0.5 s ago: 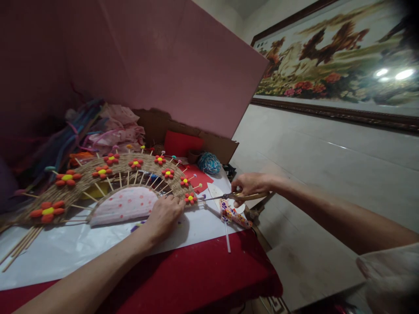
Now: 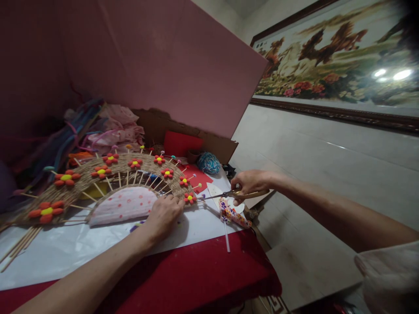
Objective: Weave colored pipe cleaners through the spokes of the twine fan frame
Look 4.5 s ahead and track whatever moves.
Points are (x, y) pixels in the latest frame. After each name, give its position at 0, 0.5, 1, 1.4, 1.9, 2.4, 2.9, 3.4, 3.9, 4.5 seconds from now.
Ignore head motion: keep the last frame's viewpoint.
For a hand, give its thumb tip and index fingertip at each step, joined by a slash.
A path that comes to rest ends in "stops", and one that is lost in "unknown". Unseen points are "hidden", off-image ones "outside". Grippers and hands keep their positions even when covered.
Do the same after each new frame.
twine fan frame with red flowers: (121, 181) (121, 182) (121, 181) (118, 185) (115, 187) (116, 187) (113, 182) (113, 180) stops
gold-handled scissors: (232, 194) (232, 194) (236, 194) (230, 177) (192, 171) (192, 171) hidden hidden hidden hidden
left hand: (175, 207)/(181, 207) (176, 207)/(181, 207) (175, 207)/(180, 208) (176, 210)/(182, 210) (178, 211)/(183, 211) (177, 212)/(182, 212) (176, 202)/(180, 206) (176, 196)/(178, 200) stops
right hand: (235, 205)/(234, 193) (235, 205)/(233, 194) (241, 206)/(240, 194) (230, 183)/(229, 179) (195, 176)/(196, 172) (193, 174)/(193, 170) (204, 195)/(199, 187) (200, 178)/(203, 177) (196, 174)/(197, 172) (198, 187)/(197, 191)

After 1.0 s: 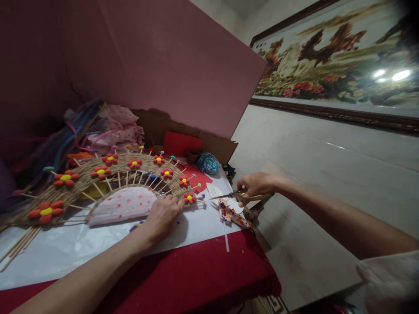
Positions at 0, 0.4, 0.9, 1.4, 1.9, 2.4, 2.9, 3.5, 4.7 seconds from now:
twine fan frame with red flowers: (120, 181) (118, 185) (115, 187) (115, 187) (113, 182) (113, 181) (112, 180) (111, 179) (112, 184)
gold-handled scissors: (236, 194) (229, 177) (191, 171) (192, 171) hidden hidden hidden hidden (200, 174)
left hand: (175, 207)/(180, 208) (175, 211)/(181, 211) (177, 211)/(183, 211) (176, 212)/(182, 212) (176, 202)/(180, 206) (176, 196)/(178, 200) (175, 192)/(177, 197) (176, 194)/(176, 199) (173, 207)/(180, 210)
right hand: (240, 206)/(240, 194) (230, 183)/(228, 179) (194, 176)/(196, 173) (192, 174)/(193, 170) (203, 195)/(198, 187) (200, 178)/(203, 178) (196, 174)/(197, 173) (197, 188)/(197, 191) (217, 185)/(218, 190)

